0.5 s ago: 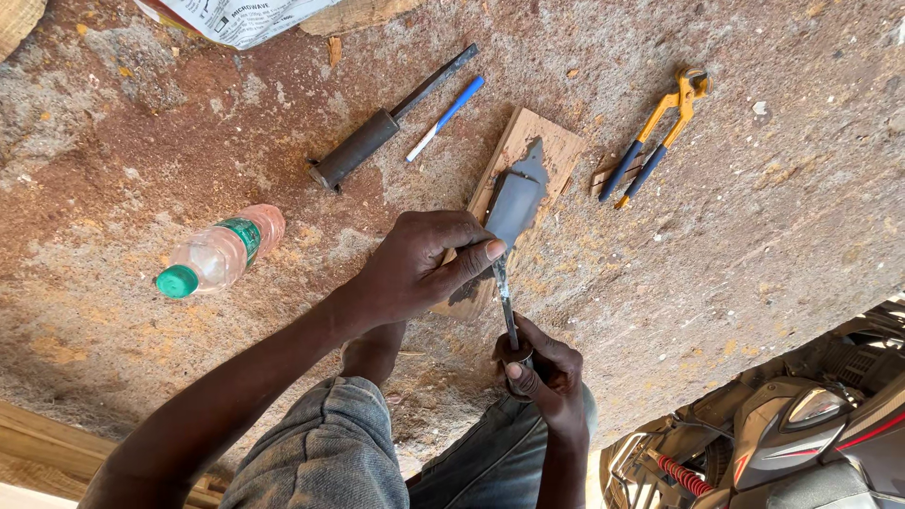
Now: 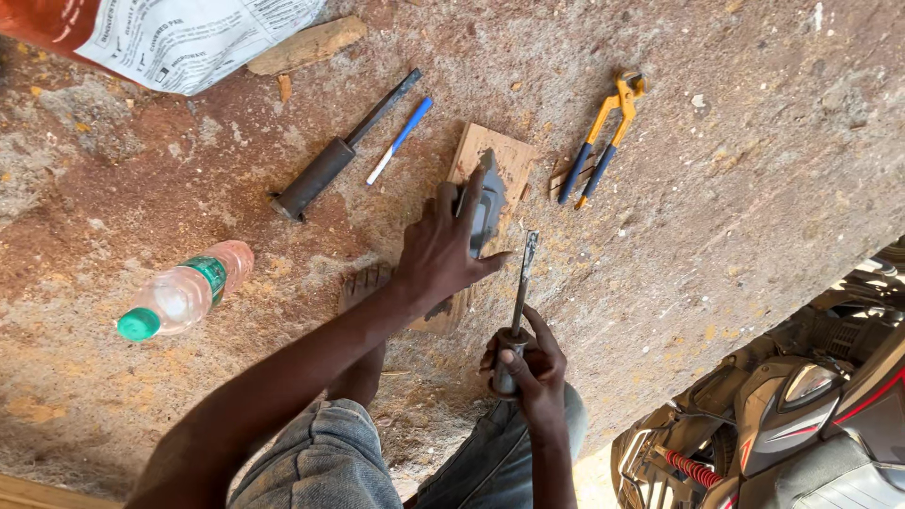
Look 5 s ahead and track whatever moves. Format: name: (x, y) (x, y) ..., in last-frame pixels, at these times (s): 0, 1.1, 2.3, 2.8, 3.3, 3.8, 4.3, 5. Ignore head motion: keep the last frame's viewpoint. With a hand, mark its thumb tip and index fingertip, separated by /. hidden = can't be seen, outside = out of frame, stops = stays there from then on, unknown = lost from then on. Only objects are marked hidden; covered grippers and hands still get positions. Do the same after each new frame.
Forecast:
metal chisel with round steel handle: (516, 325) (543, 272) (538, 259) (559, 260) (561, 251) (558, 257) (564, 241) (540, 292)
left hand: (504, 266)/(471, 166) (490, 274)/(436, 175) (490, 243)/(452, 165) (560, 278)/(571, 207) (588, 262)/(581, 153) (585, 267)/(585, 162) (592, 260)/(594, 152) (571, 310)/(580, 213)
right hand: (503, 352)/(520, 306) (544, 272)/(540, 280) (541, 264)/(536, 239) (543, 261)/(524, 238) (557, 267)/(545, 247) (553, 263)/(550, 259) (560, 261)/(555, 253) (538, 284)/(530, 273)

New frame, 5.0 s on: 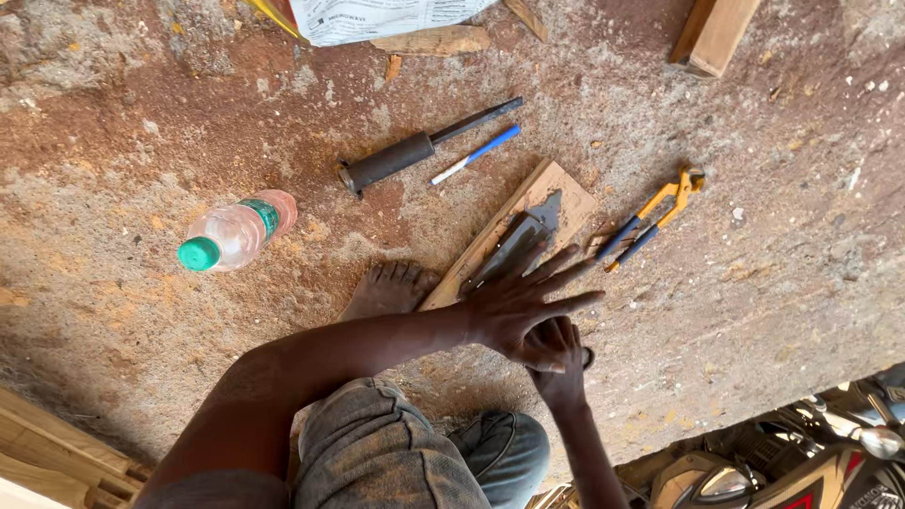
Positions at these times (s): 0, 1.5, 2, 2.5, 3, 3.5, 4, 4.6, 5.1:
metal chisel with round steel handle: (544, 335) (561, 317) (570, 306) (572, 309) (560, 303) (516, 321) (547, 314) (541, 317) (538, 315)
left hand: (574, 363)/(612, 279) (594, 341)/(638, 252) (607, 332)/(652, 242) (602, 328)/(648, 240) (568, 256)/(580, 214) (541, 261)/(541, 269) (537, 265)/(553, 281) (532, 265)/(547, 283) (532, 259)/(544, 284)
right hand: (539, 325)/(535, 313) (550, 327)/(548, 315) (562, 318)/(557, 307) (560, 321)/(555, 309) (560, 303)/(570, 263) (512, 323)/(503, 291) (535, 316)/(555, 298) (531, 318)/(552, 298) (527, 318)/(548, 297)

